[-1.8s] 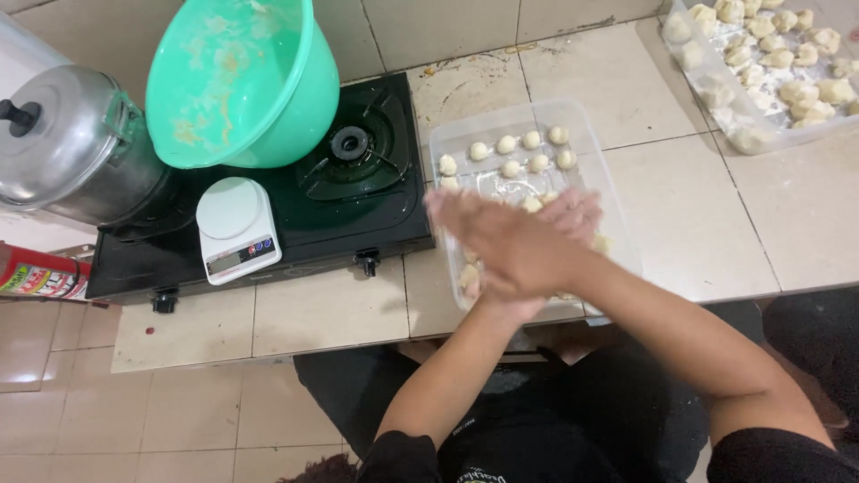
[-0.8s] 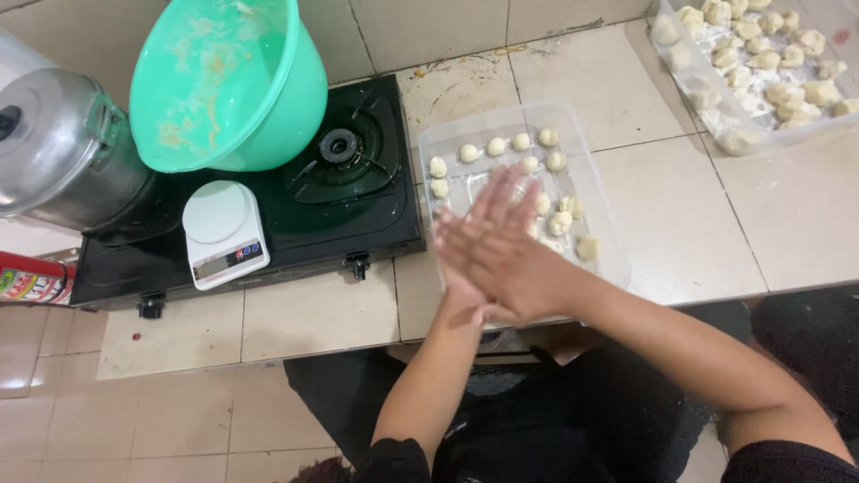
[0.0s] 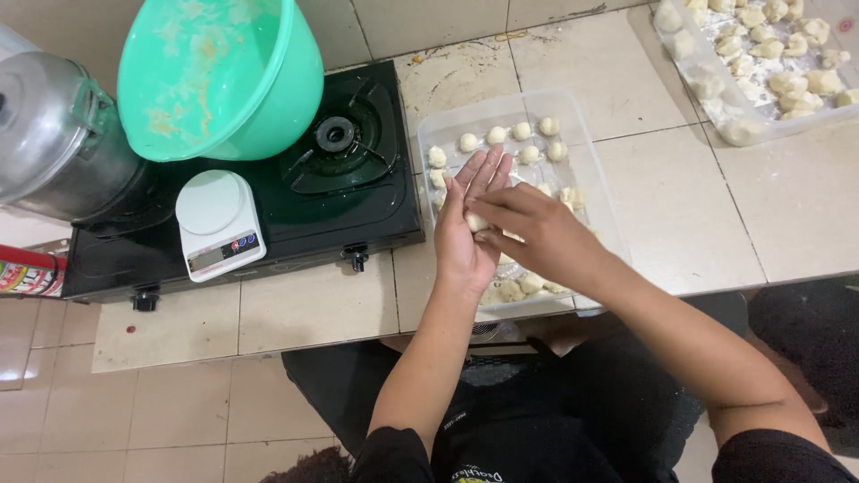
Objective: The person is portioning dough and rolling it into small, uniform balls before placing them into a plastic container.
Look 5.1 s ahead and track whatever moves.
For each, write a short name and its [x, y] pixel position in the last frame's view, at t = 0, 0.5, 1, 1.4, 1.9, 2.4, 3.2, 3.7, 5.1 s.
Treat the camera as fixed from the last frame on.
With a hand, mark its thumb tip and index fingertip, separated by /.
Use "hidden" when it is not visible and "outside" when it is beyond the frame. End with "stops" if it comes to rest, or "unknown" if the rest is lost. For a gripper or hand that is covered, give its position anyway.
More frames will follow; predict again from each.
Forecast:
small dough ball: [475, 220] [460, 228] [483, 162] hidden hidden hidden [471, 165] stops
small dough ball: [436, 157] [436, 157] [436, 157] [436, 157] [436, 157] [458, 190] [502, 255] [496, 218] [498, 224]
left hand: [448, 177]/[483, 153] [436, 176]/[478, 156] [433, 186]/[442, 179] [446, 190]/[454, 193] [440, 186]/[456, 196] [429, 188]/[450, 194] [507, 246]/[511, 234] [491, 223]/[499, 193] [500, 218]/[510, 226]
right hand: [480, 235]/[470, 209] [461, 241]/[443, 218] [486, 151]/[478, 150] [473, 174]/[461, 162] [476, 175]/[478, 175] [436, 166]/[436, 154] [497, 273]/[501, 227] [495, 200]/[493, 197] [502, 209]/[508, 218]

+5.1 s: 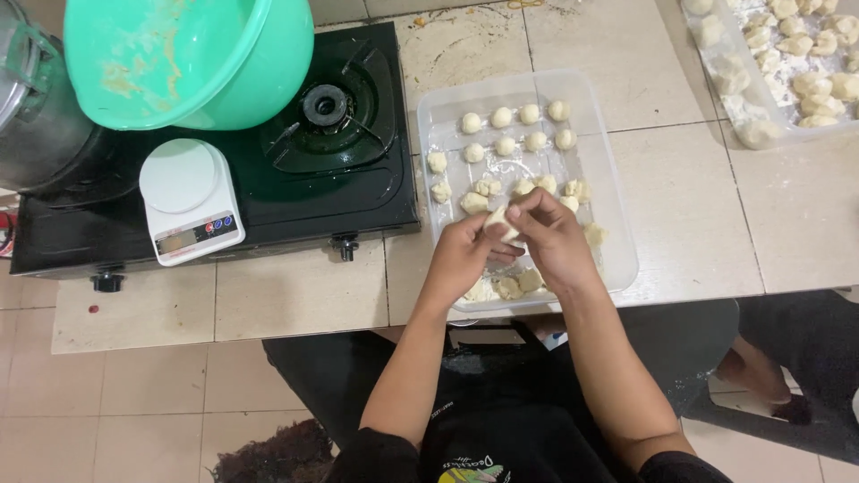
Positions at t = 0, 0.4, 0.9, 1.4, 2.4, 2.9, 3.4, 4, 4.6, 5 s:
small dough ball: [501, 223] [500, 226] [487, 202] [485, 217] [482, 235] [493, 220] [495, 229] [489, 237] [480, 229] [492, 262]
left hand: [507, 221]/[516, 228] [500, 211]/[507, 208] [475, 185]/[490, 183] [485, 192]/[500, 196] [463, 188]/[482, 154] [489, 199]/[506, 206] [513, 218]/[524, 213] [503, 205]/[515, 229] [482, 203]/[498, 222] [512, 233]/[505, 275]
right hand: [509, 209]/[514, 218] [502, 220]/[507, 210] [490, 213]/[497, 192] [494, 217]/[522, 194] [497, 219]/[483, 217] [502, 216]/[498, 213] [503, 217]/[513, 209] [492, 223]/[503, 215] [487, 238]/[491, 209] [488, 258]/[499, 229]

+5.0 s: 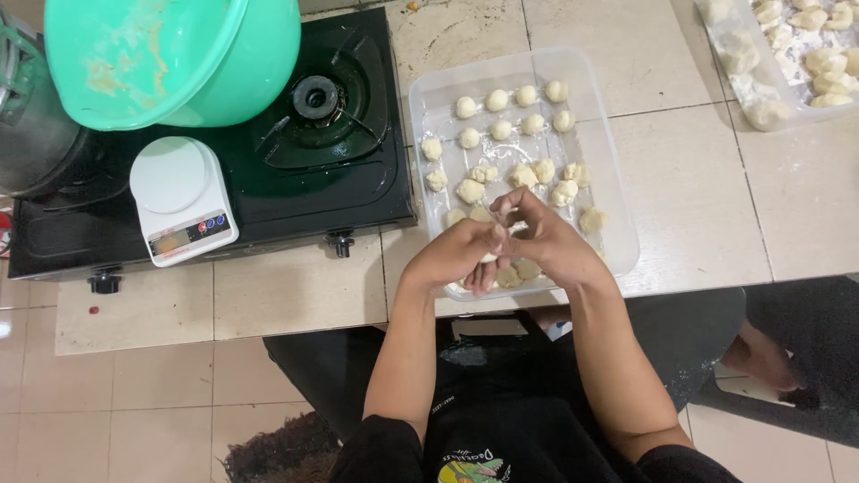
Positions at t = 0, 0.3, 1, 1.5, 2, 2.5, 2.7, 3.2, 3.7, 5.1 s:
small dough ball: [489, 255] [489, 257] [468, 225] [479, 229] [457, 213] [465, 233] [482, 211] [460, 225] [462, 231] [451, 110]
left hand: [508, 225]/[502, 268] [512, 230]/[505, 264] [469, 189]/[472, 152] [494, 182]/[523, 198] [450, 180]/[491, 170] [442, 182]/[463, 161] [450, 184]/[458, 146] [445, 199]/[470, 162] [409, 195]/[454, 161] [442, 199]/[457, 189]
right hand: [484, 251]/[496, 221] [491, 240]/[493, 216] [480, 228]/[469, 207] [488, 218]/[504, 187] [518, 218]/[514, 174] [464, 241]/[463, 216] [493, 210]/[492, 186] [467, 237]/[471, 192] [460, 250]/[455, 218] [445, 126]/[443, 103]

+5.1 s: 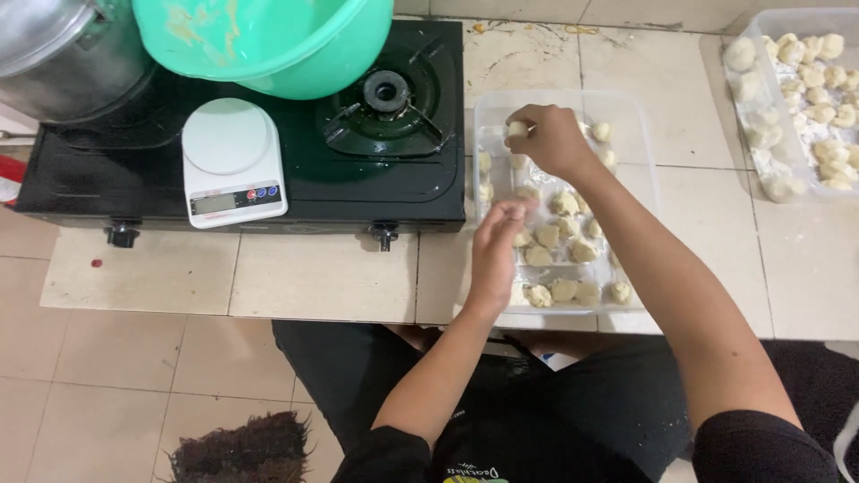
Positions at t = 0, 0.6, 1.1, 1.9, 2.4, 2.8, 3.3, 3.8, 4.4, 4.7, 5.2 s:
small dough ball: [517, 130] [504, 130] [494, 130] stops
small dough ball: [483, 161] [483, 161] [500, 183] [533, 227] [543, 246] [533, 246] [550, 263] hidden hidden hidden hidden
left hand: [523, 208]/[534, 202] [528, 207]/[541, 215] [525, 208]/[539, 217] [546, 225]/[554, 206] [582, 246]/[587, 246] [548, 218]/[561, 234] [580, 241]/[585, 251] [505, 221]/[578, 211] [494, 232]/[554, 205] [476, 227]/[549, 195] [491, 223]/[552, 182]
right hand: [508, 144]/[509, 122] [494, 139]/[490, 125] [483, 176]/[481, 158] [564, 242]/[567, 220] [558, 263]/[572, 230] [556, 254]/[560, 234] [543, 266]/[585, 228] [528, 279]/[572, 186] [533, 375]/[510, 264] [520, 368]/[512, 247] [510, 411]/[489, 284]

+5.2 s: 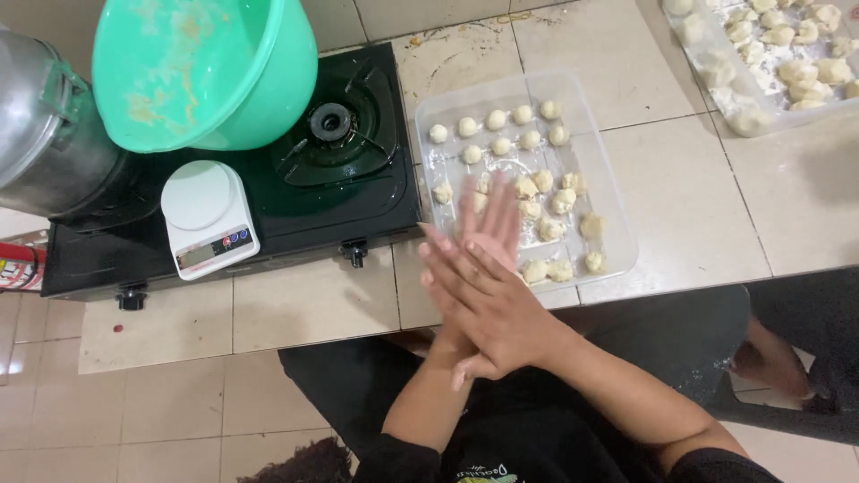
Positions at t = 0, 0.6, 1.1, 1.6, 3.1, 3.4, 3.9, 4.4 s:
small dough ball: hidden hidden hidden [497, 218] [506, 276] [493, 246] [499, 266] [484, 270]
left hand: [415, 221]/[471, 171] [506, 226]/[537, 163] [501, 182]/[524, 160] [501, 219]/[508, 205] [510, 251]/[522, 294] [496, 220]/[509, 242] [499, 238]/[525, 288] [526, 291]/[520, 311]
right hand: [449, 393]/[414, 278] [470, 276]/[469, 164] [498, 277]/[475, 168] [508, 230]/[512, 184] [498, 267]/[519, 236] [500, 248]/[510, 218] [506, 256]/[505, 249] [492, 260]/[497, 247]

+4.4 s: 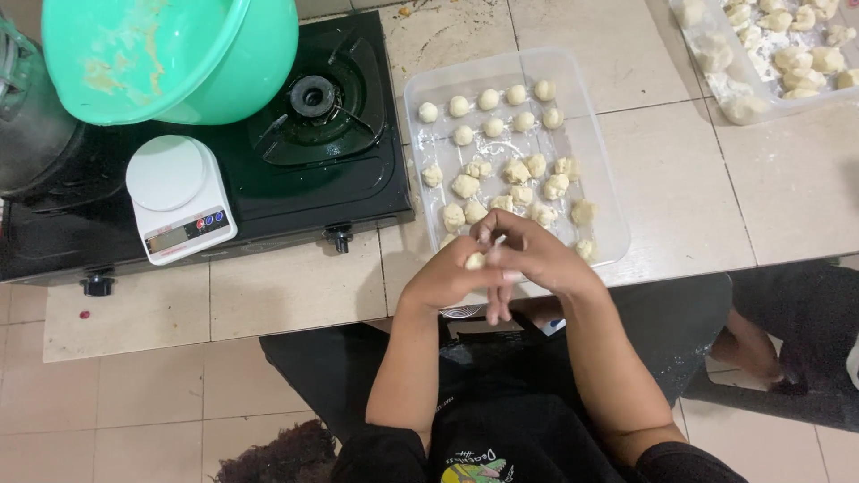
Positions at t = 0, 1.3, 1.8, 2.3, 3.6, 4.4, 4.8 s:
small dough ball: [474, 260] [460, 254] [458, 242] [466, 233] [472, 232] [467, 233] hidden
left hand: [517, 283]/[510, 304] [472, 218]/[508, 257] [446, 198]/[463, 239] [456, 208]/[477, 231] [474, 201]/[505, 214] [465, 197]/[495, 165] [466, 192]/[513, 175]
right hand: [482, 250]/[487, 235] [523, 206]/[514, 213] [475, 237]/[473, 226] [507, 226]/[497, 222] [531, 203]/[508, 189] [476, 226]/[489, 208] [466, 234]/[456, 183]

